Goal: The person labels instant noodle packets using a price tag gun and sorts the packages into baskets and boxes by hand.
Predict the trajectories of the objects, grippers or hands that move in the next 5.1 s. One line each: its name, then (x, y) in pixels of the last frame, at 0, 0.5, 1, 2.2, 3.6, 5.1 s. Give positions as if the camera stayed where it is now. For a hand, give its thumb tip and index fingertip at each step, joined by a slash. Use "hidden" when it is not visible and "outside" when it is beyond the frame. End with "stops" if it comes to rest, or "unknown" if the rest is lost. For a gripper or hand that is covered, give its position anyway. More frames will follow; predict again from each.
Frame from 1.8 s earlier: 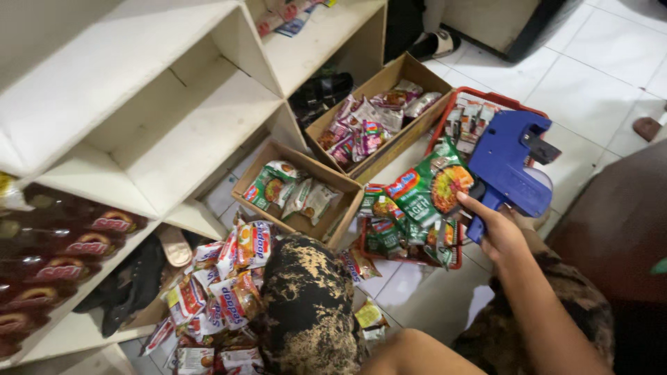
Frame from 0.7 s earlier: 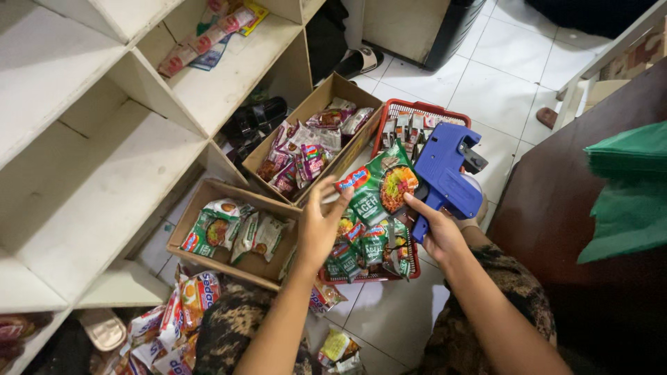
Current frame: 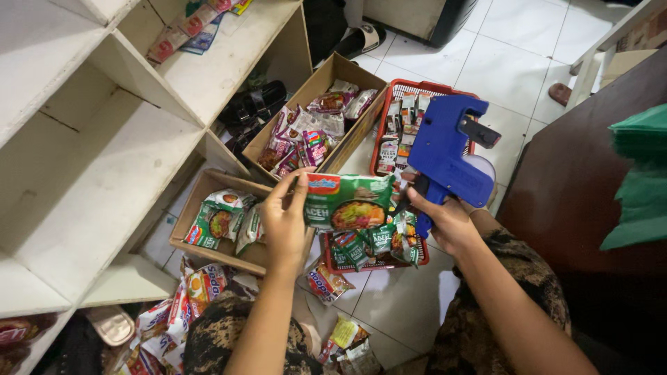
blue price tag gun: (449, 154) (451, 152) (458, 153) (439, 156) (417, 170) (464, 200)
green Indomie noodle packet: (348, 202) (362, 203) (375, 212) (390, 247) (382, 260) (382, 260)
left hand: (303, 176)/(312, 169) (323, 170)/(327, 164) (331, 177)/(338, 176) (378, 242)/(389, 206) (377, 254)/(390, 224) (382, 277)/(409, 243)
right hand: (410, 193)/(406, 178) (411, 193)/(411, 178) (412, 204)/(413, 184) (436, 187)/(414, 197) (410, 203)/(407, 196) (418, 251)/(409, 233)

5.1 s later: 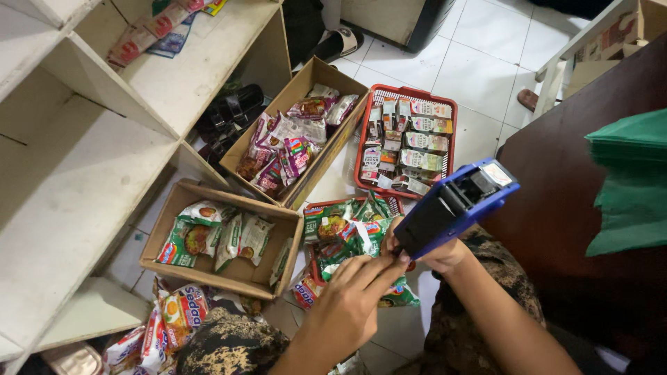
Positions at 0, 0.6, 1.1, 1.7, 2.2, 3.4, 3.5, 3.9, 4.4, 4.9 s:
blue price tag gun: (453, 208) (438, 206) (435, 207) (443, 162) (430, 168) (427, 179) (431, 177) (445, 185) (454, 195) (450, 187)
green Indomie noodle packet: (390, 290) (390, 290) (390, 290) (368, 262) (306, 178) (306, 165) (306, 165) (309, 170) (312, 172) (316, 174)
left hand: (375, 295)/(403, 259) (366, 296)/(394, 253) (367, 302)/(394, 254) (337, 268)/(357, 220) (275, 174)/(271, 165) (275, 154)/(277, 149) (274, 153)/(277, 150) (279, 156)/(277, 149) (281, 158)/(280, 151) (284, 159)/(281, 153)
right hand: (409, 262)/(398, 244) (409, 261)/(394, 239) (407, 260)/(394, 236) (412, 209)/(401, 195) (405, 210)/(399, 195) (418, 237)/(409, 234) (430, 237)/(420, 236) (447, 245)/(428, 248) (453, 264)/(416, 248) (454, 254)/(434, 258)

